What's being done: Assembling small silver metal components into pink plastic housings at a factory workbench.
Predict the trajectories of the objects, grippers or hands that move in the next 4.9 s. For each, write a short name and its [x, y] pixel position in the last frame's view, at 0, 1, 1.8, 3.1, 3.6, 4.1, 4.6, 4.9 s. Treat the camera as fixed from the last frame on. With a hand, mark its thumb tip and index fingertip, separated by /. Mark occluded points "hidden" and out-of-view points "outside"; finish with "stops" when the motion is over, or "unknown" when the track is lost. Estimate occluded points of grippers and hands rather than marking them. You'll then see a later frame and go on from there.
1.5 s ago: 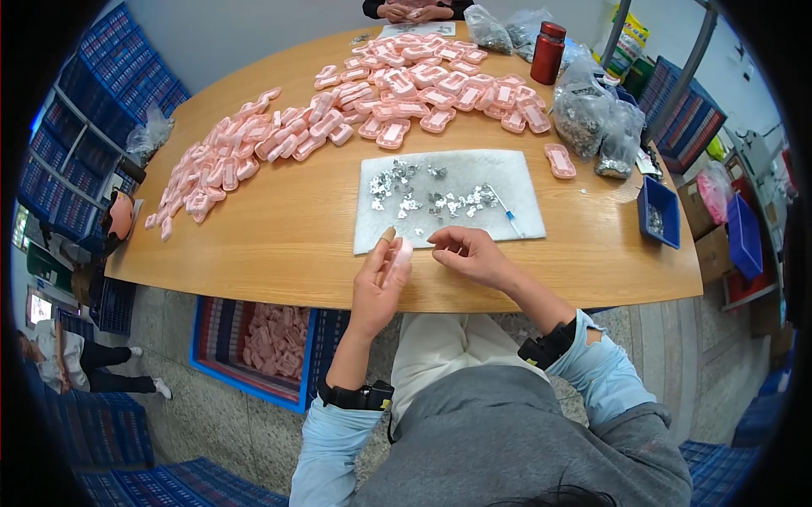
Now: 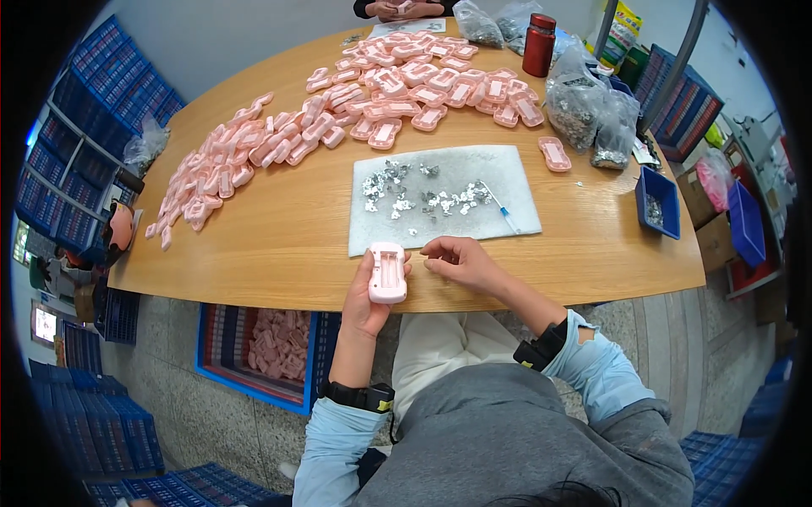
pink plastic housing: [387, 273] [397, 259] [382, 258] [366, 252] [367, 258] [367, 265] [378, 267] [402, 264]
left hand: [367, 251]/[394, 247] [395, 256]/[400, 240] [364, 242]/[385, 237] [344, 244]/[367, 237] [342, 243]/[364, 239] [345, 248]/[368, 241] [351, 244]/[387, 251] [375, 239]/[410, 249]
right hand: [428, 263]/[424, 254] [417, 256]/[420, 258] [457, 201]/[458, 203] [445, 235]/[455, 237] [446, 236]/[455, 235] [463, 229]/[463, 227] stops

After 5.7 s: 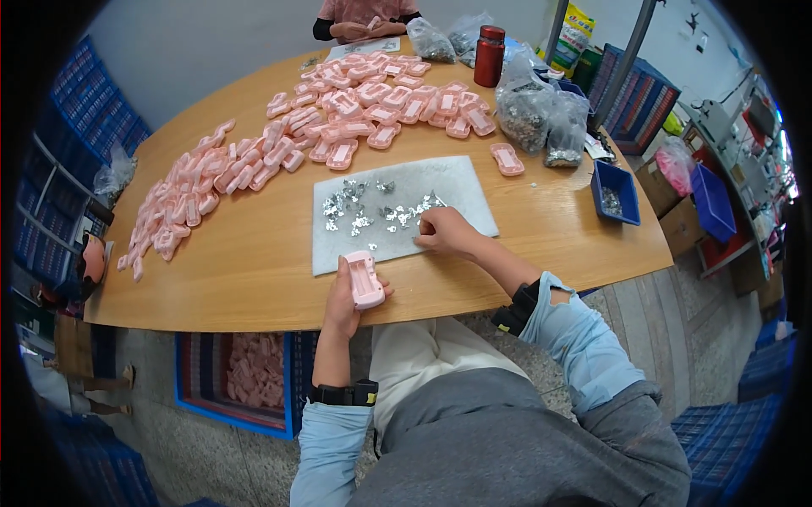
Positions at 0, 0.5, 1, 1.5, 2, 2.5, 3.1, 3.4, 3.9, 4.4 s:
small silver metal contact: [416, 238] [417, 230] [410, 229] [403, 235] [408, 236] [366, 255] [358, 263] [360, 262] [366, 265] hidden
right hand: [424, 241]/[428, 236] [423, 234]/[427, 233] [415, 233]/[414, 227] [408, 241]/[408, 237] [411, 233]/[411, 229] [375, 257]/[372, 253] [369, 267]/[363, 261] [373, 271]/[364, 264] [377, 272]/[372, 263] [381, 265]/[384, 258]

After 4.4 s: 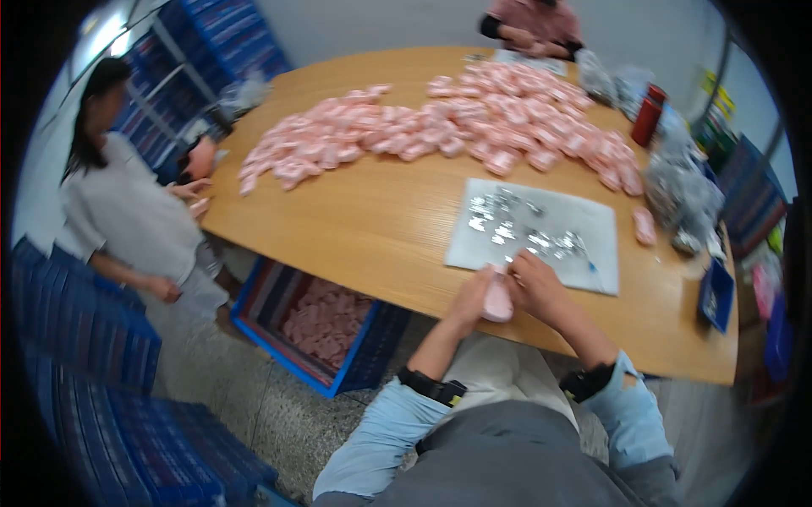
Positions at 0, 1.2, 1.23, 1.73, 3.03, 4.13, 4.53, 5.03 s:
pink plastic housing: [497, 295] [489, 293] [489, 293] [491, 293] [490, 291] [497, 284] [468, 288] [421, 327]
left hand: [486, 268]/[501, 274] [477, 264]/[503, 280] [477, 264]/[503, 281] [492, 268]/[502, 274] [475, 265]/[492, 269] [491, 263]/[496, 264] [462, 270]/[468, 270] [415, 311]/[418, 311]
right hand: [510, 280]/[514, 274] [501, 275]/[505, 270] [501, 275]/[504, 270] [504, 278]/[507, 273] [502, 280]/[500, 265] [600, 261]/[592, 240] [611, 266]/[599, 236] [605, 250]/[600, 230]

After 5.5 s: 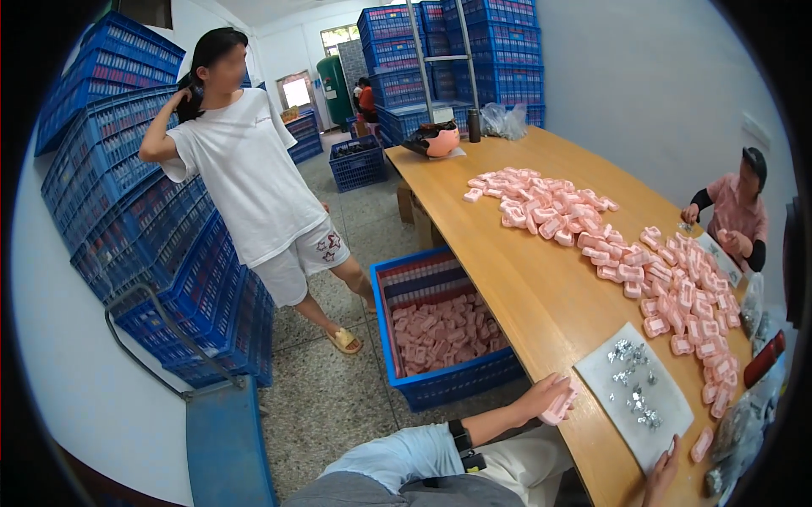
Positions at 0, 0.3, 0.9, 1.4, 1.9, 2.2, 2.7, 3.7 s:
pink plastic housing: [558, 402] [588, 400] [583, 402] [581, 400] [582, 400] [581, 401] [580, 403] [583, 410]
left hand: [569, 379]/[572, 387] [598, 383]/[598, 389] [583, 377]/[592, 389] [583, 376]/[589, 387] [583, 376]/[590, 386] [582, 376]/[589, 385] [582, 376]/[589, 385] [586, 384]/[590, 394]
right hand: [668, 456]/[679, 437] [651, 443]/[658, 422] [596, 412]/[598, 397] [590, 417]/[593, 403] [588, 417]/[590, 413] [585, 412]/[589, 404] [592, 411]/[597, 403] [594, 402]/[600, 396]

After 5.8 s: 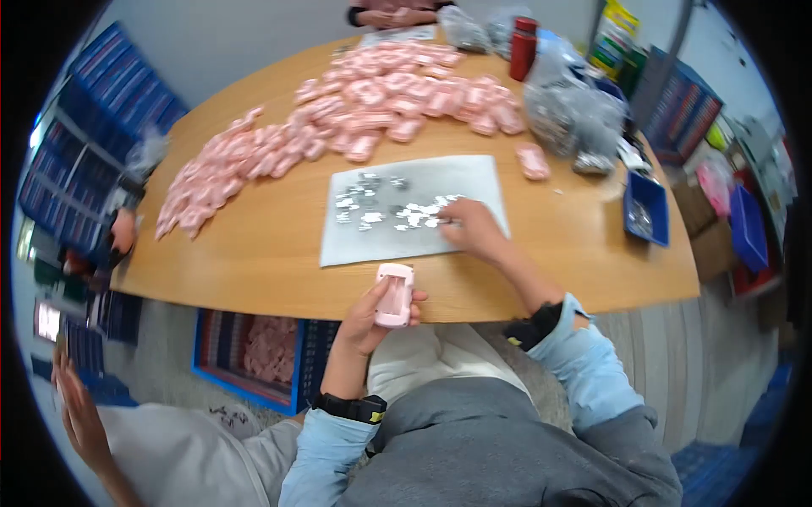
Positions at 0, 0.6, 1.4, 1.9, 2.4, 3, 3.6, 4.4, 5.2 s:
pink plastic housing: [395, 295] [204, 304] [298, 280] [393, 276] [393, 276] [390, 278] [388, 280] [388, 278] [394, 287]
small blue-handled screwdriver: hidden [468, 212] [455, 201] [407, 246] [410, 243] [473, 206] [473, 211] stops
small silver metal contact: hidden hidden hidden hidden hidden hidden [431, 213] [400, 235] hidden
left hand: [381, 277]/[410, 280] [198, 293]/[184, 298] [286, 265]/[301, 263] [374, 257]/[405, 257] [376, 258]/[407, 259] [370, 260]/[400, 262] [370, 262]/[398, 264] [368, 260]/[398, 259] [374, 258]/[395, 255]
right hand: [442, 233]/[443, 226] [467, 219]/[462, 205] [452, 211]/[455, 210] [404, 251]/[406, 249] [404, 251]/[404, 250] [467, 210]/[468, 204] [437, 212]/[438, 210] [405, 240]/[405, 235] [387, 270]/[373, 254]

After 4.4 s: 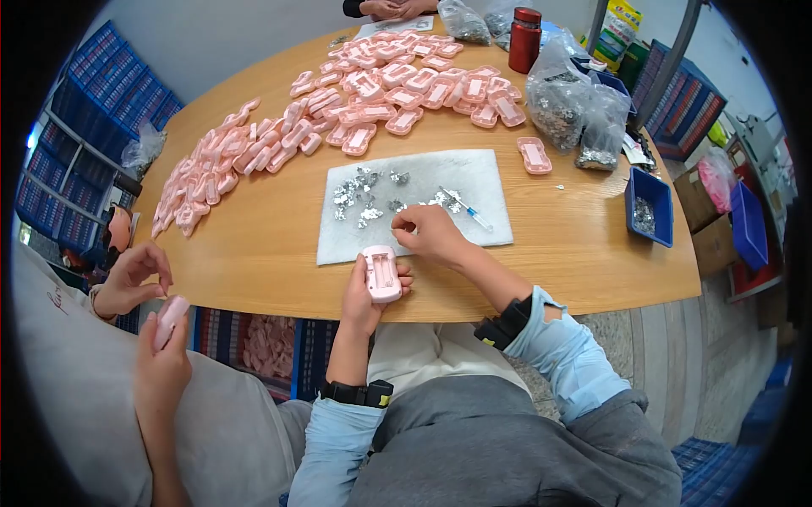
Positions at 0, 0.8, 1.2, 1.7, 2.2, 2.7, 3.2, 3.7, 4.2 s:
pink plastic housing: [382, 274] [388, 283] [386, 276] [385, 274] [385, 276] [394, 280] [402, 290] stops
left hand: [361, 256]/[392, 254] [367, 254]/[389, 250] [367, 256]/[388, 251] [367, 257]/[388, 252] [367, 257]/[387, 251] [369, 265]/[394, 257] [376, 272]/[394, 267] [380, 268]/[392, 266] [381, 265]/[393, 263]
right hand: [399, 234]/[399, 229] [381, 266]/[366, 250] [384, 262]/[375, 248] [388, 264]/[391, 261] [387, 265]/[387, 259] [391, 266]/[391, 253] [399, 281]/[397, 261] stops

